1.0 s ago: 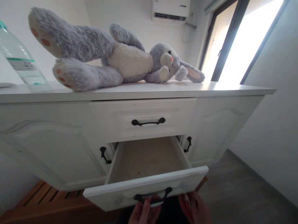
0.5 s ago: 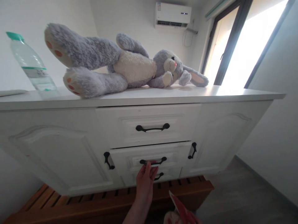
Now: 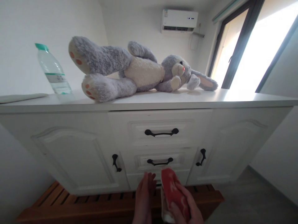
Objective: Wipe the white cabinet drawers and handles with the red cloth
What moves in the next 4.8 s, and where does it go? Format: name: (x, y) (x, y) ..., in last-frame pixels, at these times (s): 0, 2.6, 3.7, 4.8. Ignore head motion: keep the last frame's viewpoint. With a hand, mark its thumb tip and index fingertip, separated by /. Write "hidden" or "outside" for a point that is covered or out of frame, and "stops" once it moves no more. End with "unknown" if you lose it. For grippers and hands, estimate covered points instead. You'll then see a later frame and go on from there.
red and cream cloth: hidden (135, 173) (153, 166) (157, 172)
left hand: (148, 173)/(152, 174) (139, 180)/(136, 171) (164, 163)/(164, 155) (162, 175)/(160, 167)

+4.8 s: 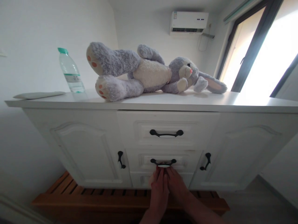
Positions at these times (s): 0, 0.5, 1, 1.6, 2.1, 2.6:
red and cream cloth: (160, 172) (138, 165) (156, 162) (164, 162) (155, 162) (157, 162)
left hand: (164, 175)/(163, 168) (143, 169)/(143, 161) (160, 169)/(160, 158) (174, 168)/(171, 158) (163, 168)/(160, 159) (165, 169)/(163, 159)
right hand: (165, 175)/(160, 168) (143, 171)/(139, 161) (162, 169)/(156, 160) (171, 167)/(166, 159) (160, 168)/(156, 160) (162, 169)/(158, 160)

